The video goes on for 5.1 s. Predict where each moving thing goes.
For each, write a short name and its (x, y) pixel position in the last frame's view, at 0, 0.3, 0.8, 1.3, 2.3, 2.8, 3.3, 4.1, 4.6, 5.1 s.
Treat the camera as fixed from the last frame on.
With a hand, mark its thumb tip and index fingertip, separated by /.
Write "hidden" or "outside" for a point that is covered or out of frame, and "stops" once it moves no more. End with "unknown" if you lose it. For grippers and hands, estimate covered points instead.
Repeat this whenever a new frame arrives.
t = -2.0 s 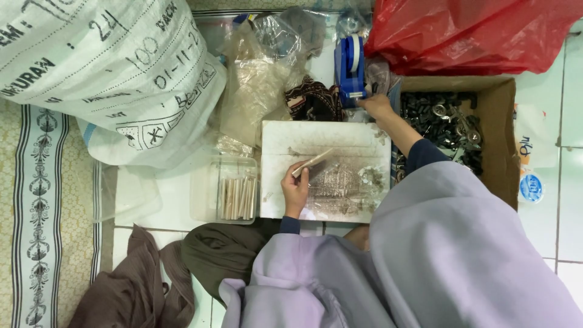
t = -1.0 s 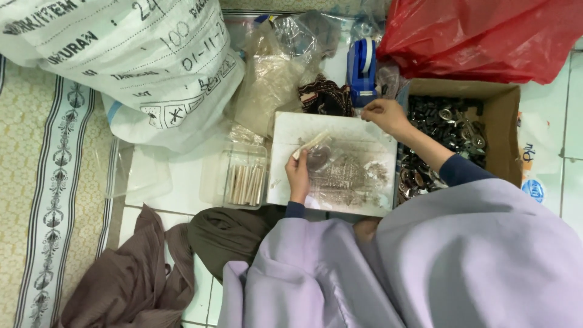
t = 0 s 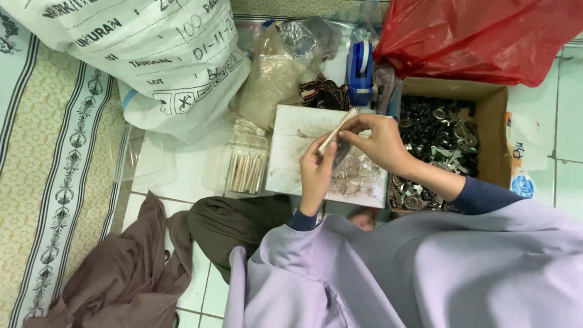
small clear plastic packet with cream card: (339, 135) (336, 137) (329, 148) (281, 158) (236, 173) hidden hidden hidden hidden hidden
left hand: (334, 142)/(335, 133) (325, 147)/(330, 139) (331, 150)/(326, 139) (286, 162)/(280, 151) (238, 180)/(235, 181) (251, 173)/(224, 166) (247, 172)/(221, 165) (260, 153)/(245, 138) (335, 113)/(332, 103) (333, 110)/(331, 99)
right hand: (340, 132)/(339, 129) (337, 137)/(356, 126) (333, 150)/(331, 145) (287, 153)/(282, 151) (233, 164)/(229, 165) (234, 152)/(228, 152) (222, 151)/(238, 161) (247, 150)/(243, 139) (339, 104)/(340, 100) (332, 102)/(332, 100)

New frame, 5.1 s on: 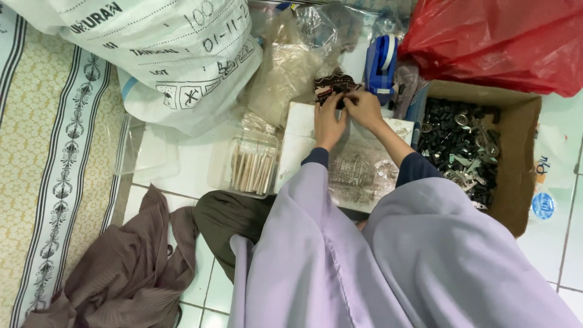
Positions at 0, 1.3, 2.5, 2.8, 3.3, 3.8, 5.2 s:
dark brown patterned cloth: (336, 88) (369, 185) (345, 177) (352, 181) (350, 180) (348, 193) (341, 176)
left hand: (344, 107)/(342, 94) (376, 176)/(359, 191) (322, 181)/(329, 177) (335, 186)/(341, 180) (352, 190)/(355, 198) (338, 191)/(356, 195) (335, 186)/(337, 170)
right hand: (344, 98)/(344, 95) (388, 173)/(379, 174) (436, 137)/(368, 140) (444, 137)/(366, 151) (433, 165)/(361, 155) (421, 164)/(352, 154) (450, 158)/(364, 160)

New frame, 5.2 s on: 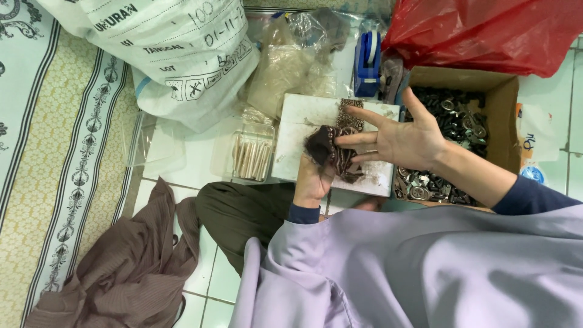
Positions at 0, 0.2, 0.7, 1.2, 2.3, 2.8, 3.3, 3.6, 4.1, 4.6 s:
left hand: (329, 155)/(330, 140) (338, 146)/(340, 152) (330, 151)/(339, 153) (335, 155)/(341, 155) (333, 154)/(334, 144) (332, 150)/(346, 159) (334, 147)/(344, 149) (335, 147)/(344, 144) (309, 142)/(319, 127) (342, 146)/(350, 152)
right hand: (417, 89)/(348, 111) (410, 96)/(344, 116) (393, 106)/(338, 124) (413, 95)/(351, 115) (399, 103)/(339, 136) (388, 114)/(339, 152) (395, 105)/(338, 142) (389, 113)/(343, 150) (377, 118)/(357, 144) (355, 147)/(357, 143)

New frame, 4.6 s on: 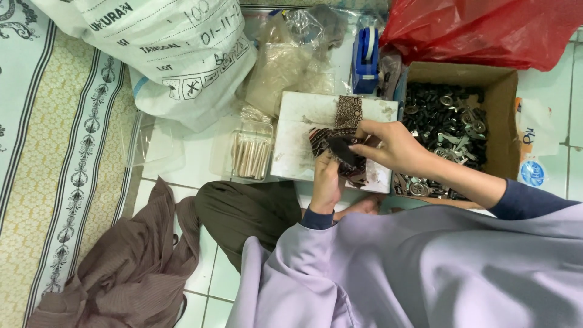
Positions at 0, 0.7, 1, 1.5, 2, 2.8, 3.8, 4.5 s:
dark brown patterned cloth: (341, 149) (340, 144) (342, 147) (342, 149) (358, 159) (378, 146) (362, 138) (385, 129)
left hand: (340, 146)/(349, 152) (339, 145)/(348, 138) (350, 151)/(351, 166) (341, 141)/(348, 153) (344, 144)/(367, 138) (321, 139)/(314, 110) (293, 170)/(333, 118) (283, 172)/(322, 121)
right hand: (353, 148)/(356, 144) (410, 72)/(368, 89) (391, 92)/(347, 109) (395, 87)/(345, 108) (370, 148)/(343, 130) (368, 144)/(368, 157) (363, 125)/(362, 135) (388, 97)/(384, 118)

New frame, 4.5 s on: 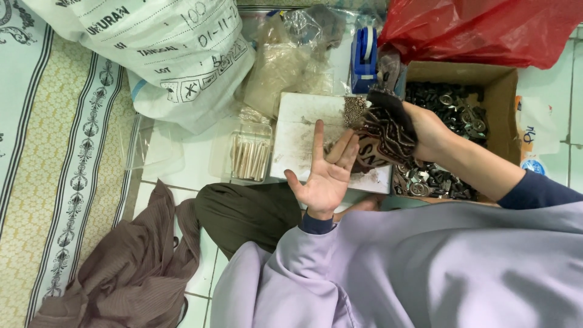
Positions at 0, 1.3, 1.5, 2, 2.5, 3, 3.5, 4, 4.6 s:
dark brown patterned cloth: (383, 130) (372, 136) (372, 150) (373, 146) (372, 133) (346, 148) (346, 148) (358, 136) (351, 126)
left hand: (281, 175)/(320, 123) (294, 182)/(310, 122) (357, 157)/(334, 120) (327, 146)/(338, 127) (338, 146)/(360, 140) (328, 142)/(332, 143) (329, 147)/(332, 154) (338, 143)/(335, 142) (342, 135)/(341, 130)
right hand: (385, 99)/(382, 120) (378, 104)/(383, 118) (361, 134)/(354, 156) (364, 110)/(371, 110) (367, 128)/(363, 123) (356, 154)/(348, 129) (366, 169)/(360, 162) (376, 134)/(374, 114) (363, 137)/(354, 124)

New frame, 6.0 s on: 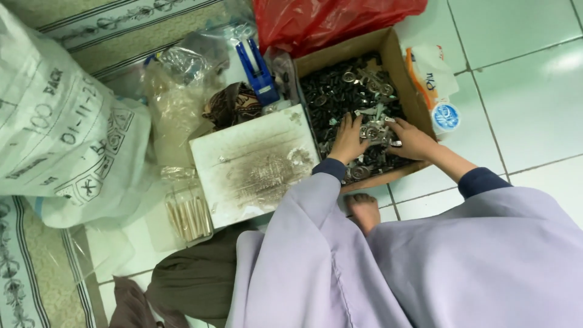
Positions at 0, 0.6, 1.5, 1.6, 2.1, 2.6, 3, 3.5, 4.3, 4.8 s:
bunch of round metal rings: hidden hidden (333, 124) (330, 123) (326, 125) (335, 123) (334, 126) (340, 126) (349, 129) (345, 125)
round metal ring: hidden hidden (380, 119) (379, 122) (364, 137) hidden hidden hidden hidden hidden
left hand: (369, 139)/(361, 116) (354, 152)/(349, 127) (331, 124)/(325, 116) (334, 124)/(327, 113) (339, 154)/(330, 121) (341, 132)/(332, 116) (343, 157)/(330, 125) (342, 137)/(334, 120) (356, 130)/(352, 121) (354, 127)/(344, 120)
right hand: (386, 148)/(385, 121) (375, 151)/(361, 128) (379, 119)/(381, 116) (379, 116)/(381, 112) (363, 136)/(364, 131) (372, 115)/(375, 113) (359, 168)/(362, 165) (370, 118)/(373, 115) (366, 132)/(366, 129) (365, 126)/(365, 121)

